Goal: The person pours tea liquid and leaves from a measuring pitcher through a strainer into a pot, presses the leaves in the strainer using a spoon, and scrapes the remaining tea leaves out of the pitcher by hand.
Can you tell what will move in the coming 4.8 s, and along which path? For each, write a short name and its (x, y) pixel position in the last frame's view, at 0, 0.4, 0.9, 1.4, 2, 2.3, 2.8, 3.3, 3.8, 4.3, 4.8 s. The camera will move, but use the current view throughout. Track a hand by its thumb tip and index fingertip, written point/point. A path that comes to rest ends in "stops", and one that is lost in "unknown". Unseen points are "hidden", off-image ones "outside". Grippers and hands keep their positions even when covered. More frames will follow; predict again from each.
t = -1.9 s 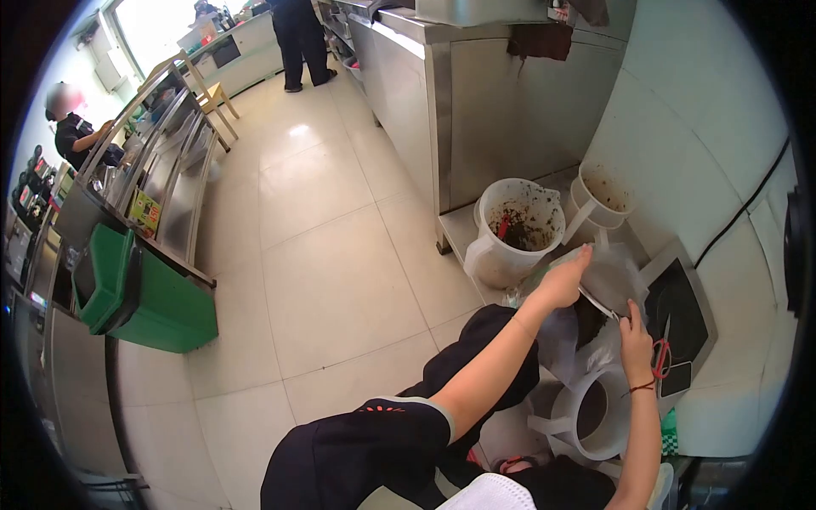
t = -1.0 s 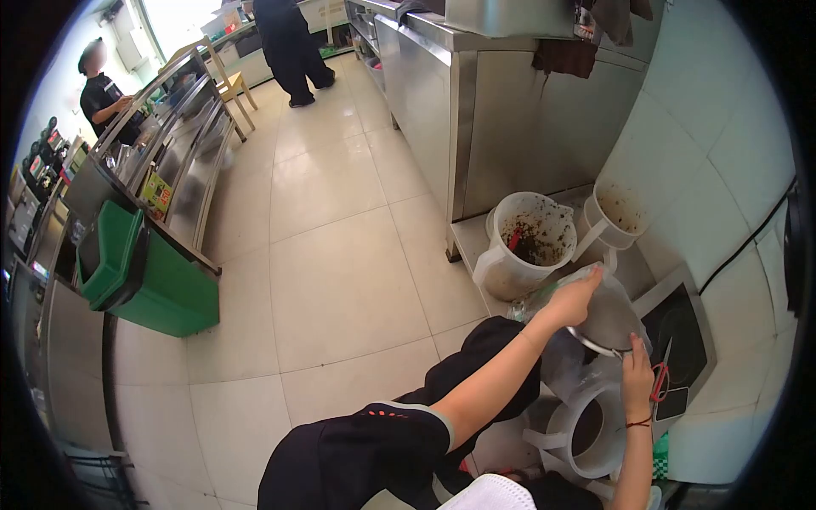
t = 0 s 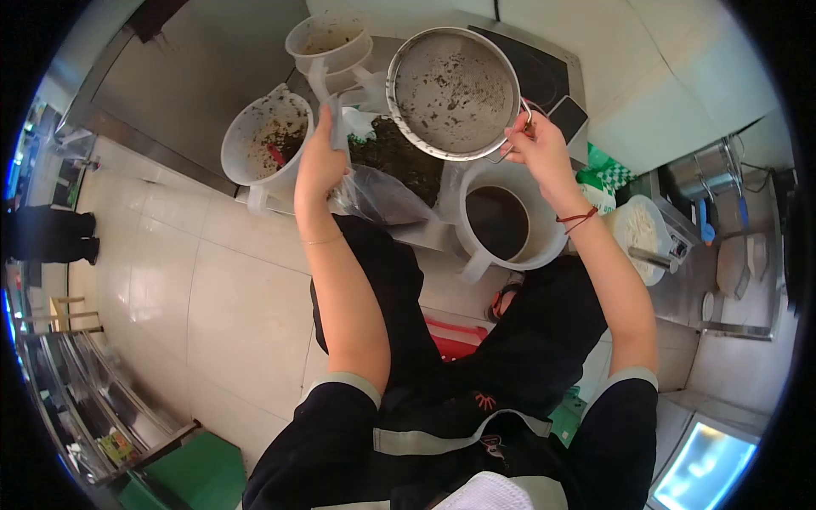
round metal mesh strainer: (453, 93) (529, 113) (597, 169) (524, 214) (533, 216) stops
translucent measuring pitcher with tea leaves: (269, 147) (269, 147) (269, 147) (269, 147) (269, 147) (269, 147) (269, 147) (269, 147) (269, 147) (272, 154) (304, 124)
red-handled metal spoon: (274, 154) (274, 154) (274, 154) (274, 154) (274, 154) (274, 154) (274, 154) (274, 154) (274, 154) (264, 152) (289, 121)
left hand: (336, 155)/(327, 108) (348, 145)/(339, 101) (355, 134)/(344, 99) (243, 180)/(208, 172) (384, 232)/(367, 206) (386, 155)/(394, 134) (326, 113)/(381, 101) (287, 128)/(352, 108) (232, 186)/(236, 181) (232, 190)/(242, 187) (149, 145)/(153, 133)
right hand: (509, 131)/(514, 130) (595, 177)/(577, 163) (627, 248)/(621, 224) (574, 259)/(575, 251) (568, 254)/(566, 271) (464, 164)/(462, 145) (395, 164)/(395, 125) (363, 192)/(371, 145) (512, 172)/(430, 152) (568, 253)/(526, 240) (540, 277)/(535, 268)

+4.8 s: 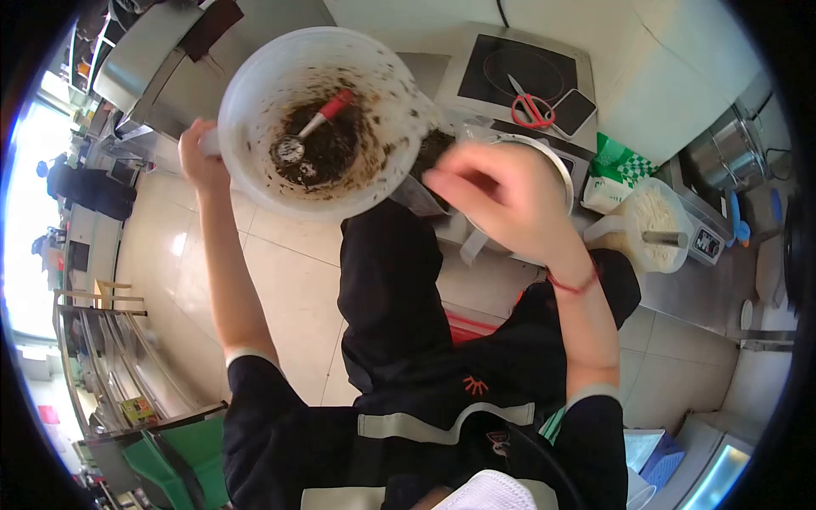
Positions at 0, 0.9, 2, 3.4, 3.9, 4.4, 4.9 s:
translucent measuring pitcher with tea leaves: (321, 124) (483, 104) (490, 125) (490, 120) (488, 124) (481, 120) (485, 117)
left hand: (202, 134)/(205, 126) (495, 92)/(463, 87) (483, 187)/(451, 175) stops
right hand: (439, 190)/(451, 193) (481, 113)/(471, 95) (475, 155)/(475, 137) (475, 119)/(471, 117) (486, 157)/(477, 141) (452, 123)/(452, 106) (462, 129)/(457, 113)

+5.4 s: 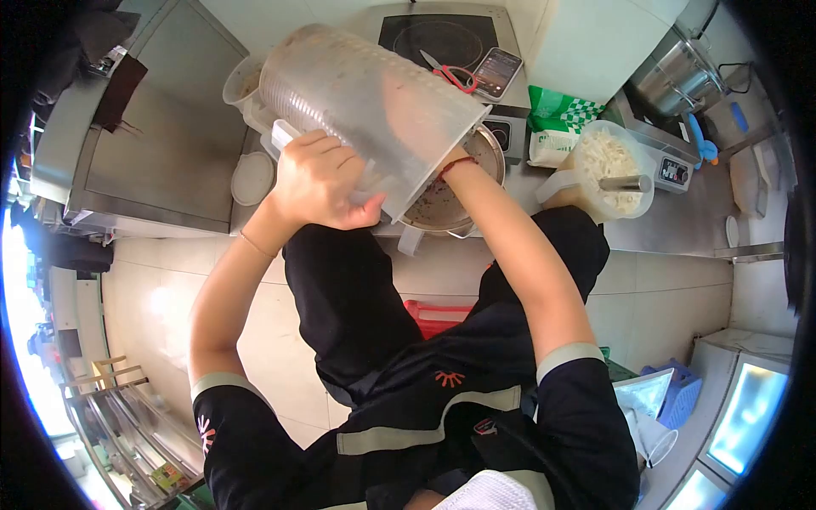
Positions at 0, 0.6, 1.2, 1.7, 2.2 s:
translucent measuring pitcher with tea leaves: (370, 115) (383, 124) (404, 132) (412, 117) (401, 111)
red-handled metal spoon: hidden (450, 161) (453, 157) (470, 165) (485, 173)
left hand: (377, 192)/(339, 184) (378, 209)/(356, 183) (372, 197)/(356, 175) (384, 199)/(366, 177) (378, 201)/(359, 179)
right hand: (392, 96)/(388, 87) (474, 182)/(462, 159) (489, 185)/(482, 163) (446, 138)/(441, 120) (523, 221)/(510, 189)

